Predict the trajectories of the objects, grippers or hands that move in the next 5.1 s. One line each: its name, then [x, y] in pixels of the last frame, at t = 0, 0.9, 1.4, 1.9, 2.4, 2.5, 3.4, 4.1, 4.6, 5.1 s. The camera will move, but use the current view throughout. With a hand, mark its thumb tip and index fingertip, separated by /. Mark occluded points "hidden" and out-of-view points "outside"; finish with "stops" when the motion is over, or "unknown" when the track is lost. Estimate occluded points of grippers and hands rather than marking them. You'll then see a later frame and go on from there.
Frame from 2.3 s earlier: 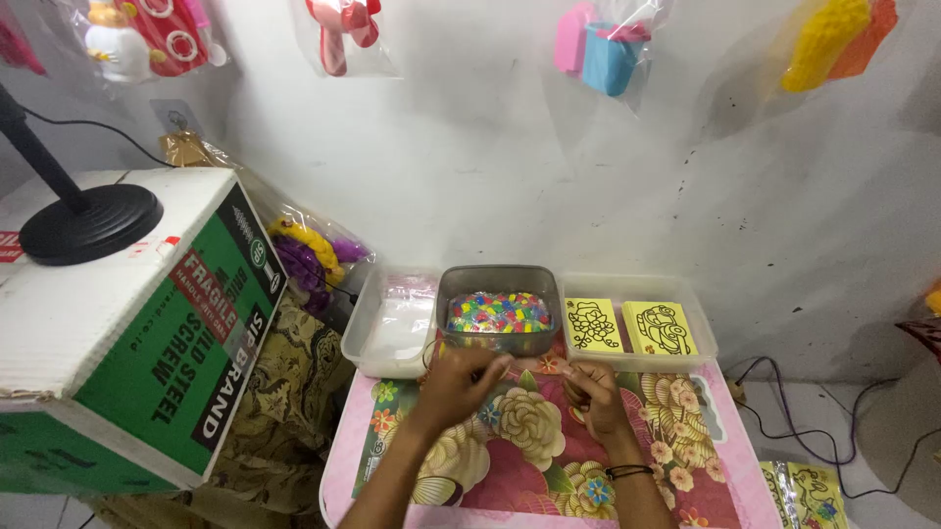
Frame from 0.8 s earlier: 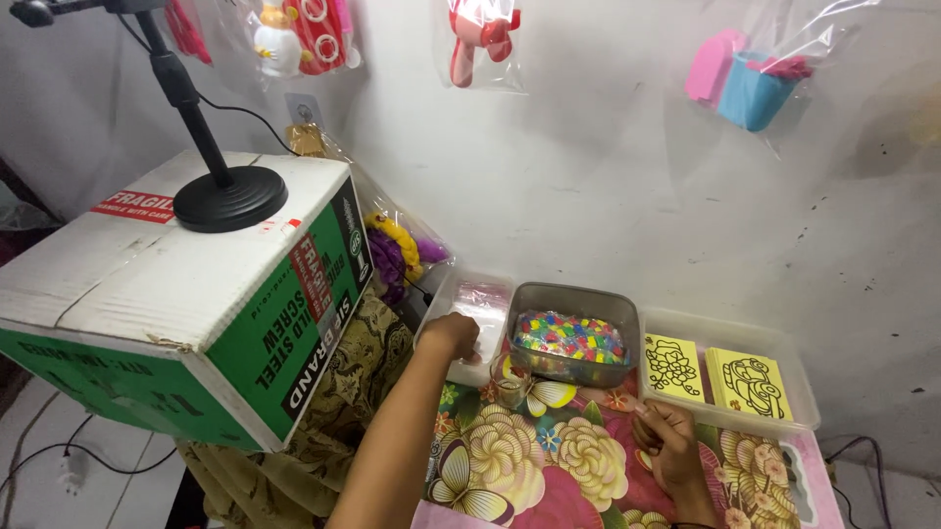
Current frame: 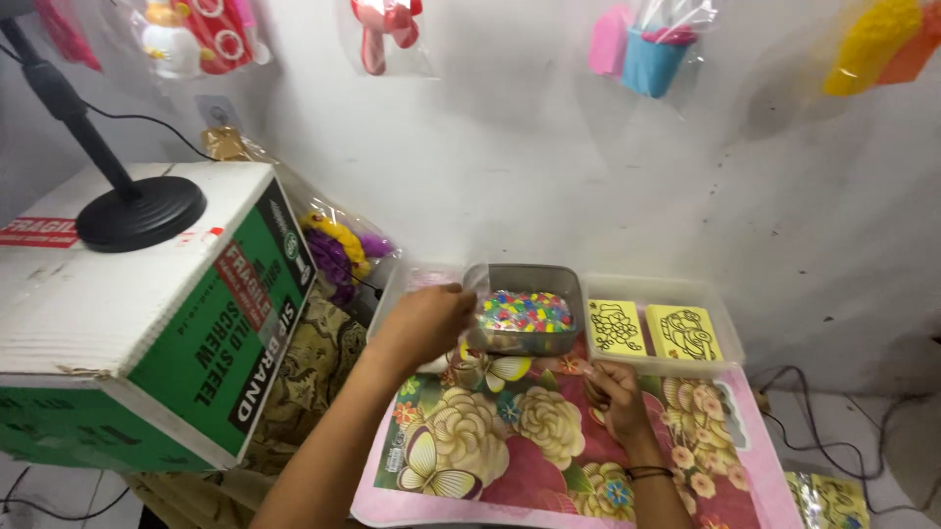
clear plastic bag: [473, 312] [574, 408] [564, 391] [554, 404] [560, 397] [562, 400] [564, 389] stops
left hand: [471, 320]/[463, 313] [561, 402]/[547, 368] [545, 407]/[536, 391] [540, 405]/[534, 407] [529, 393]/[533, 388] [525, 396]/[535, 390] [533, 396]/[537, 399] [530, 387]/[535, 394] [528, 383]/[536, 394] [521, 378]/[524, 398]
right hand: [592, 367]/[606, 390] [580, 376]/[597, 329] [582, 375]/[588, 343] [584, 372]/[583, 367] [600, 376]/[600, 375] [602, 375]/[602, 375] [595, 378]/[592, 380] [601, 374]/[575, 369] [607, 371]/[585, 393] [622, 367]/[610, 380]

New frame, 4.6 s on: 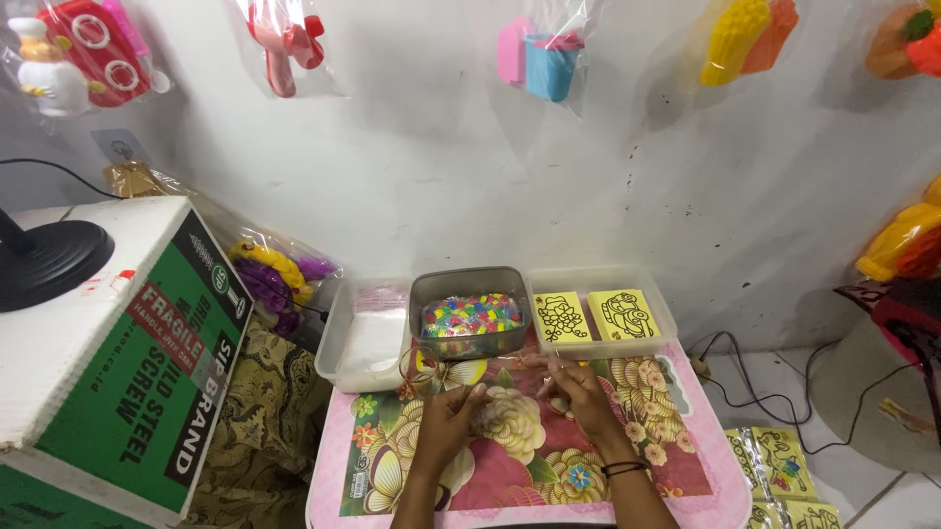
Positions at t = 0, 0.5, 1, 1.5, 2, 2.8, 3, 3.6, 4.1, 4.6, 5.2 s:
yellow picture card: [560, 316] [560, 316] [560, 316] [560, 316] [563, 305] [595, 332] [583, 352] [576, 375] [562, 392] [564, 390] [540, 399]
left hand: [481, 388]/[492, 397] [474, 383]/[481, 403] [467, 380]/[472, 405] [465, 379]/[476, 398] [464, 377]/[472, 401] [469, 378]/[479, 400] [470, 378]/[482, 400] [473, 382]/[480, 406] [480, 388]/[487, 412] [479, 386]/[488, 406] [487, 391]/[499, 398]
right hand: [555, 364]/[538, 388] [568, 358]/[559, 371] [579, 309]/[587, 312] [580, 324]/[588, 316] [568, 329]/[586, 305] [622, 343]/[629, 326] [618, 356]/[617, 341] [616, 365]/[607, 357] [595, 367]/[577, 366] [603, 366]/[584, 366] [556, 384]/[556, 363]

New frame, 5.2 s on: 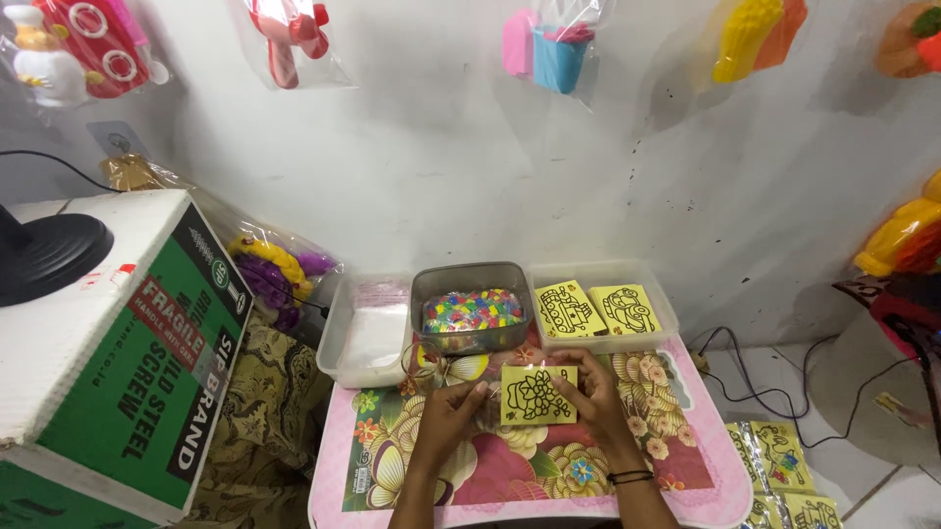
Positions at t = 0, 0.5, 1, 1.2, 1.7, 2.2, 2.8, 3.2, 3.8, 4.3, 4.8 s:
clear plastic bag: [518, 394] [523, 390] [519, 390] [521, 384] [521, 380] [511, 384] [506, 388] [501, 393] [501, 389] [498, 392] [489, 392]
yellow picture card: [538, 395] [530, 389] [516, 391] [512, 384] [510, 381] [499, 387] [491, 393] [485, 396] stops
left hand: [484, 386]/[496, 393] [487, 388]/[496, 389] [492, 396]/[492, 389] [488, 391]/[487, 383] [488, 390]/[488, 383] [488, 393]/[476, 365] [490, 397]/[481, 375] [492, 401]/[482, 382] stops
right hand: [554, 380]/[553, 359] [555, 377]/[567, 343] [556, 375]/[564, 347] [590, 355]/[579, 359] [557, 374]/[551, 377] [547, 389]/[540, 374] [545, 398]/[540, 384] [539, 404]/[529, 388] [560, 375]/[556, 380] [576, 342]/[575, 335] [442, 297]/[438, 292]

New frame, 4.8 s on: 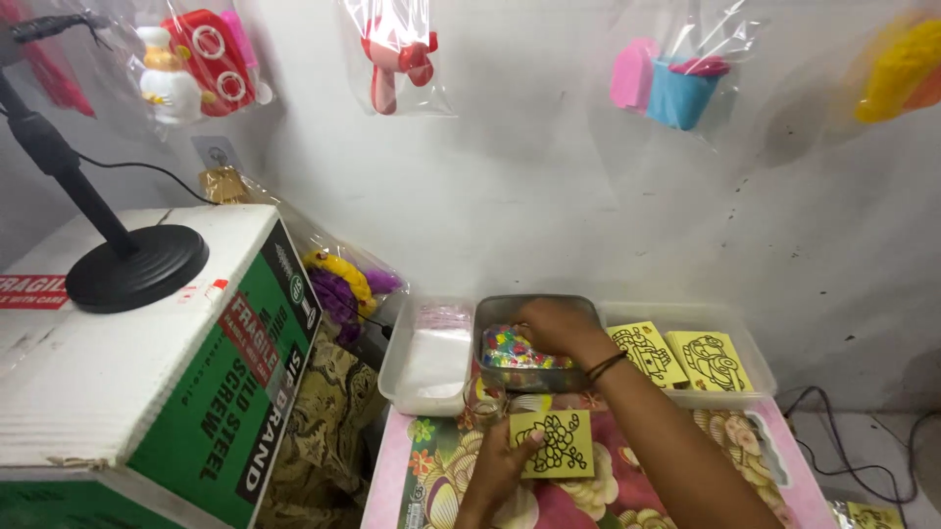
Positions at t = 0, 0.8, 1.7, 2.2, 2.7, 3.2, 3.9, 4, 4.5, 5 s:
small packet of colorful pieces: hidden hidden [666, 408] [632, 447] [596, 431] [581, 431] [565, 431] [565, 430] [574, 449] [560, 444]
left hand: [540, 432]/[544, 428] [542, 432]/[545, 429] [538, 433]/[541, 426] [536, 436]/[540, 428] [539, 438]/[545, 431] [543, 440]/[547, 431] [546, 440]/[548, 431] [543, 440]/[546, 431] [550, 445]/[553, 433] [555, 451]/[555, 443]
right hand: [514, 334]/[509, 328] [511, 330]/[502, 334] [683, 412]/[670, 398] [647, 436]/[636, 421] [624, 436]/[620, 397] [610, 435]/[613, 397] [621, 432]/[615, 404] [613, 444]/[601, 415] [608, 455]/[593, 414] [582, 443]/[575, 421]

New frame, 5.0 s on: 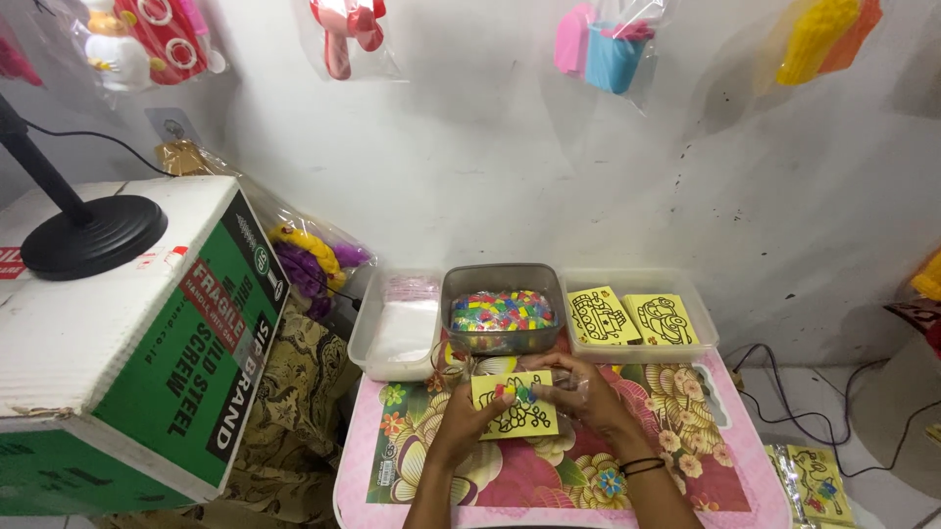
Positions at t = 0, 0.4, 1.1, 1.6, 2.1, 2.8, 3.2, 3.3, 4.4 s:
small packet of colorful pieces: [516, 392] [515, 389] [510, 386] [498, 381] [502, 386] [503, 383] [504, 381] [503, 383] [496, 376]
small thin stick: hidden hidden hidden hidden hidden hidden [499, 320] [531, 317] hidden
left hand: [512, 399]/[513, 393] [515, 400]/[514, 392] [506, 391]/[514, 397] [491, 383]/[502, 391] [498, 386]/[507, 393] [500, 391]/[507, 387] [500, 383]/[511, 392] [498, 384]/[509, 393] [487, 379]/[499, 379]
right hand: [535, 390]/[530, 371] [534, 393]/[535, 387] [525, 389]/[532, 389] [582, 363]/[573, 359] [495, 359]/[490, 353] [464, 370]/[462, 367] [510, 325]/[508, 320] [550, 316]/[549, 309] [561, 386]/[554, 378]

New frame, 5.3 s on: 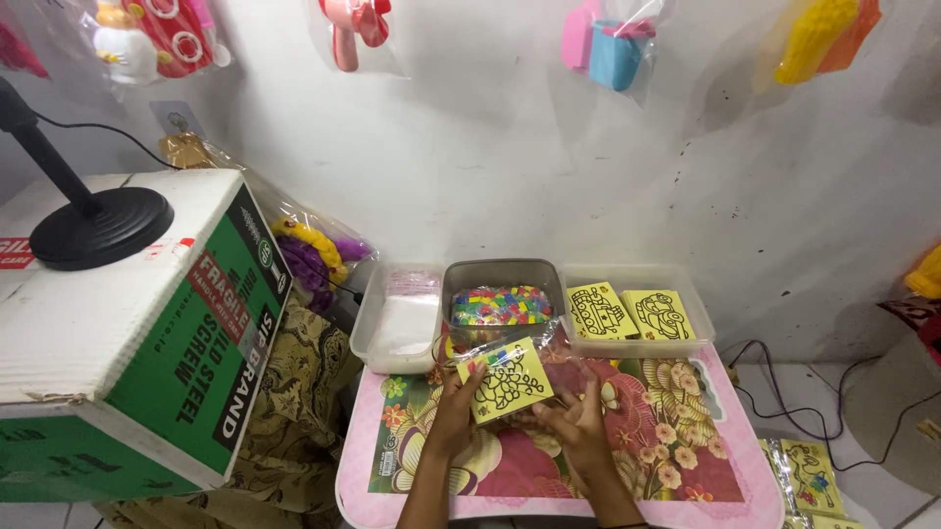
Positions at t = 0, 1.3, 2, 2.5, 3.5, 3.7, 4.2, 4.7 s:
clear plastic bag: [513, 376] [532, 395] [531, 396] [533, 396] [542, 410] [542, 411] [538, 420] [537, 430]
yellow picture card: [506, 379] [530, 405] [530, 406] [531, 405] [543, 422] [541, 423] [539, 434] [540, 444]
small packet of colorful pieces: [497, 360] [523, 410] [523, 409] [522, 410] [534, 433] [532, 434] [531, 446] [534, 455]
left hand: [480, 367]/[491, 364] [520, 400]/[517, 375] [522, 402]/[518, 378] [523, 402]/[518, 376] [514, 382]/[503, 346] stops
right hand: [534, 410]/[567, 359] [554, 385]/[566, 336] [553, 377]/[568, 336] [556, 371]/[570, 332] [569, 386]/[563, 365] [566, 388]/[558, 370] [561, 394]/[571, 351] [555, 404]/[562, 355]

